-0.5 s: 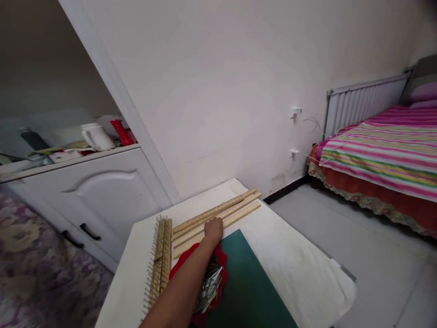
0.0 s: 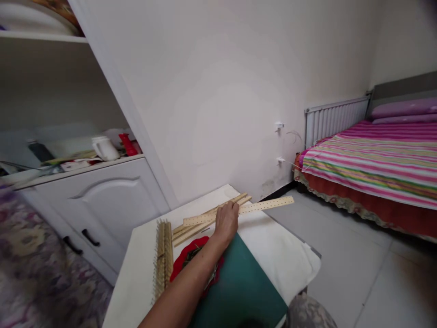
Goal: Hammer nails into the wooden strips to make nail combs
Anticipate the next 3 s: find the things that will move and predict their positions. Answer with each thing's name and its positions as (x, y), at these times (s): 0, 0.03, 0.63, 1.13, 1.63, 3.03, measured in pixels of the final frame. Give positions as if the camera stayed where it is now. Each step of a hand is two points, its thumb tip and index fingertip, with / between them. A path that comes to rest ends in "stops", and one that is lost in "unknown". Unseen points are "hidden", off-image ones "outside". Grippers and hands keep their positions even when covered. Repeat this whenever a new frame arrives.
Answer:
perforated wooden strip: (239, 210) (239, 215) outside outside outside outside
left hand: (235, 214)/(238, 210) (236, 218)/(238, 214) outside outside outside outside

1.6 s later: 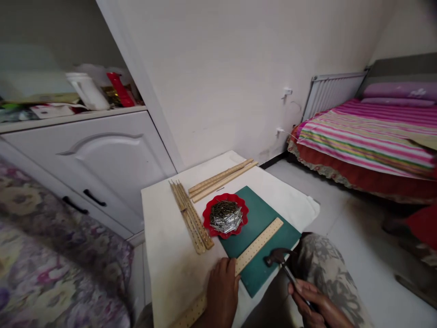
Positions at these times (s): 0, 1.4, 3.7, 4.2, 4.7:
claw hammer: (291, 277) hidden hidden hidden (314, 267)
perforated wooden strip: (231, 271) (241, 269) (243, 275) stops
metal nail: hidden hidden hidden (276, 269) (308, 284)
left hand: (234, 276)/(236, 263) (243, 271)/(243, 255) (229, 225)/(230, 228) (269, 270)/(273, 275) (307, 285)/(306, 287)

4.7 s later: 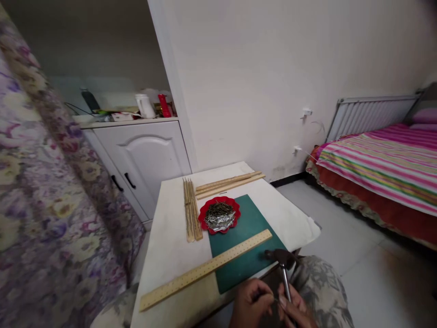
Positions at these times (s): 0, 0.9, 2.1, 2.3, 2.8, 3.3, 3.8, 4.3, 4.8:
claw hammer: (287, 285) (294, 274) (284, 231) (284, 233) (283, 236) (283, 238) (288, 231) (280, 232) (280, 231)
perforated wooden strip: (212, 265) (215, 260) (219, 259) (217, 259) (216, 260) (216, 260) (216, 262) (208, 268) (209, 267)
metal nail: (276, 300) (265, 224) (268, 224) (269, 223) (269, 225) (268, 226) (261, 230) stops
left hand: (273, 298)/(273, 302) (265, 225)/(267, 228) (266, 228)/(270, 231) (266, 228)/(270, 231) (266, 228)/(270, 233) (267, 229)/(270, 234) (261, 243)/(261, 235) (249, 251)/(249, 240) (222, 226)/(222, 227)
right hand: (282, 295)/(280, 295) (291, 282)/(288, 287) (286, 231)/(279, 235) (287, 234)/(279, 238) (285, 238)/(278, 241) (284, 238)/(278, 241) (288, 229)/(282, 233) (281, 231)/(275, 233) (281, 231)/(275, 233)

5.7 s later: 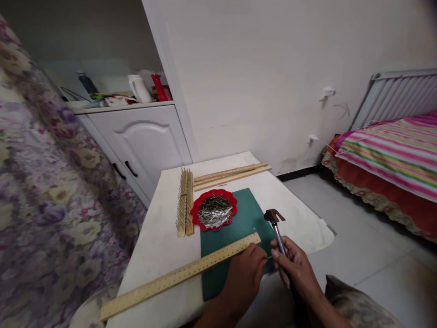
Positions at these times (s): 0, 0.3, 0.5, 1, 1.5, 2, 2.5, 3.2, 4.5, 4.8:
claw hammer: (281, 243) (285, 243) (281, 248) (287, 242) (285, 244) (286, 243) (277, 247) (280, 245) (290, 237) (288, 238)
perforated wooden strip: (191, 270) (191, 270) (191, 270) (191, 269) (191, 269) (190, 269) (190, 270) (188, 270) (202, 265) (202, 265)
metal nail: (268, 258) (269, 256) (269, 254) (252, 235) (253, 234) (255, 235) (256, 236) (256, 235) (268, 235) (268, 235)
left hand: (265, 261)/(268, 267) (267, 261)/(269, 262) (266, 256)/(267, 258) (254, 237)/(256, 241) (254, 234)/(256, 239) (256, 235)/(258, 237) (256, 236)/(258, 240) (256, 238)/(258, 238) (229, 229)/(233, 227) (227, 211)/(228, 213)
right hand: (273, 248)/(273, 246) (278, 247)/(278, 245) (274, 249)/(274, 248) (280, 243)/(279, 243) (279, 245)/(277, 244) (281, 245)/(278, 246) (279, 252)/(271, 254) (282, 250)/(275, 252) (292, 243)/(284, 242) (291, 243)/(283, 242)

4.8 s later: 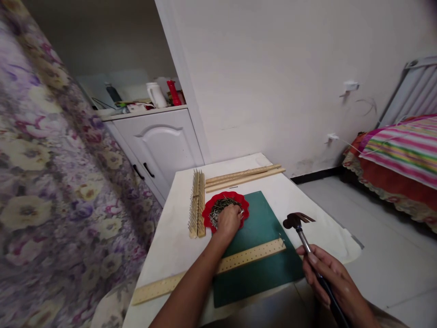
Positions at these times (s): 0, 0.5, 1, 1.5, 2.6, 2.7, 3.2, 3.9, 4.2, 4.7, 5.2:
claw hammer: (307, 248) (306, 246) (308, 249) (311, 249) (310, 250) (309, 249) (301, 254) (301, 256) (301, 255) (295, 258) (305, 250)
metal nail: hidden hidden (242, 212) (264, 234) (275, 235) stops
left hand: (238, 214)/(239, 216) (240, 212)/(240, 215) (242, 214)/(244, 214) (269, 237)/(267, 235) (275, 235)/(276, 238) (275, 235)/(276, 239) (274, 237)/(278, 239) (274, 237)/(278, 241) (275, 237)/(278, 242) (274, 238)/(277, 242) (274, 241)/(276, 241)
right hand: (310, 254)/(300, 252) (310, 251)/(299, 250) (311, 252)/(301, 252) (313, 252)/(301, 250) (311, 253)/(301, 251) (311, 253)/(301, 252) (303, 259)/(294, 261) (303, 261)/(293, 262) (303, 260)/(294, 260) (298, 262)/(290, 264) (308, 256)/(299, 255)

